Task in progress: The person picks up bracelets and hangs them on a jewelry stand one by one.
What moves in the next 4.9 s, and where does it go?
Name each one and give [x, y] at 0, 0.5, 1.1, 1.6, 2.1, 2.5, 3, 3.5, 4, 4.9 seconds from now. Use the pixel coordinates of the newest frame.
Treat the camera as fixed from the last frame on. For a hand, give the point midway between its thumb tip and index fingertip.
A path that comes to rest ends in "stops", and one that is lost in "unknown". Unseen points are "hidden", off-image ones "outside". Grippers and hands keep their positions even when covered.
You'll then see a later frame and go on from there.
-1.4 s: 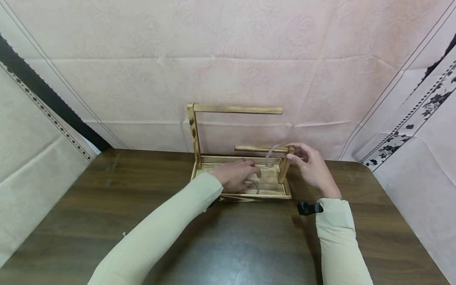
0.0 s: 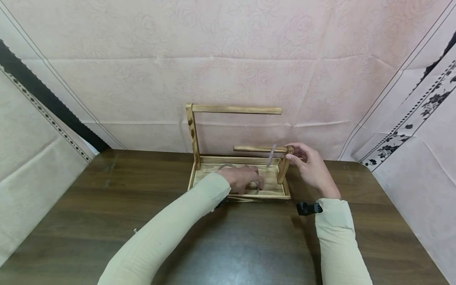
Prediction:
translucent pale pink bangle: [250, 187] [251, 186] [251, 185] [252, 183] [250, 180] [250, 179] [250, 177] [250, 176] [247, 174] [241, 172]
left hand: [251, 191] [250, 190] [254, 188] [256, 186] [256, 183] [254, 182] [256, 180] [255, 179] [252, 177] [247, 176]

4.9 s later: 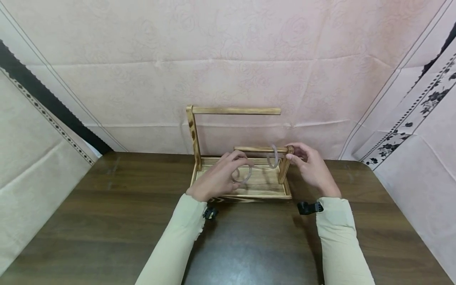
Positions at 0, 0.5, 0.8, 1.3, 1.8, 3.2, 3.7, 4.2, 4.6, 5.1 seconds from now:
translucent pale pink bangle: [242, 173] [240, 172] [237, 170] [234, 167] [231, 164] [235, 158] [238, 158] [241, 158] [243, 158] [245, 158]
left hand: [247, 176] [243, 176] [242, 175] [237, 171] [235, 167] [238, 162] [240, 161] [243, 162] stops

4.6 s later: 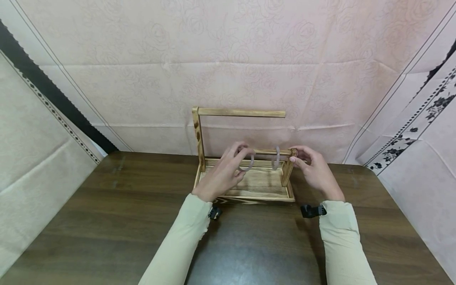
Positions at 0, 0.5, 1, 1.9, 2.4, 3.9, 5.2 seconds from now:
translucent pale pink bangle: [247, 160] [249, 160] [252, 159] [258, 159] [259, 159] [266, 160] [260, 157]
left hand: [249, 163] [250, 162] [251, 161] [255, 160] [258, 160] [264, 160] [255, 154]

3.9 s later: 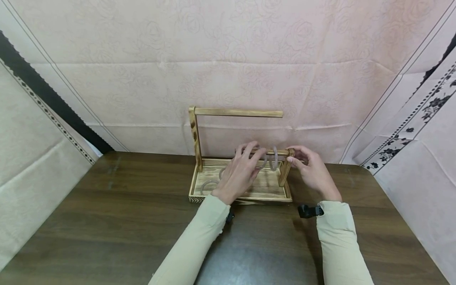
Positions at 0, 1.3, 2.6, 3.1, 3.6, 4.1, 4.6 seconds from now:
left hand: [261, 160] [252, 154] [211, 127] [195, 123] [195, 129] [196, 137] [197, 142]

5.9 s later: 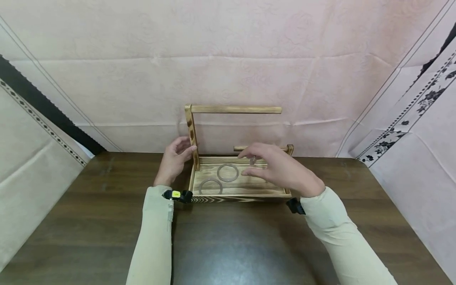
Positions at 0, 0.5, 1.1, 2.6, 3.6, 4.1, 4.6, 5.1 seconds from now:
right hand: [239, 167] [225, 178] [218, 183] [216, 180] [213, 177] [216, 178] [218, 182] [218, 183]

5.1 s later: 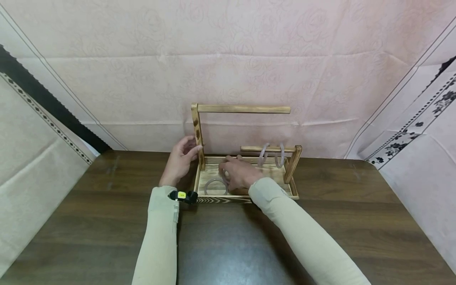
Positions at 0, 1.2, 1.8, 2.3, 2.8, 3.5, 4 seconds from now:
right hand: [224, 184] [220, 176] [218, 178] [217, 178] [216, 180] [216, 174] [217, 169]

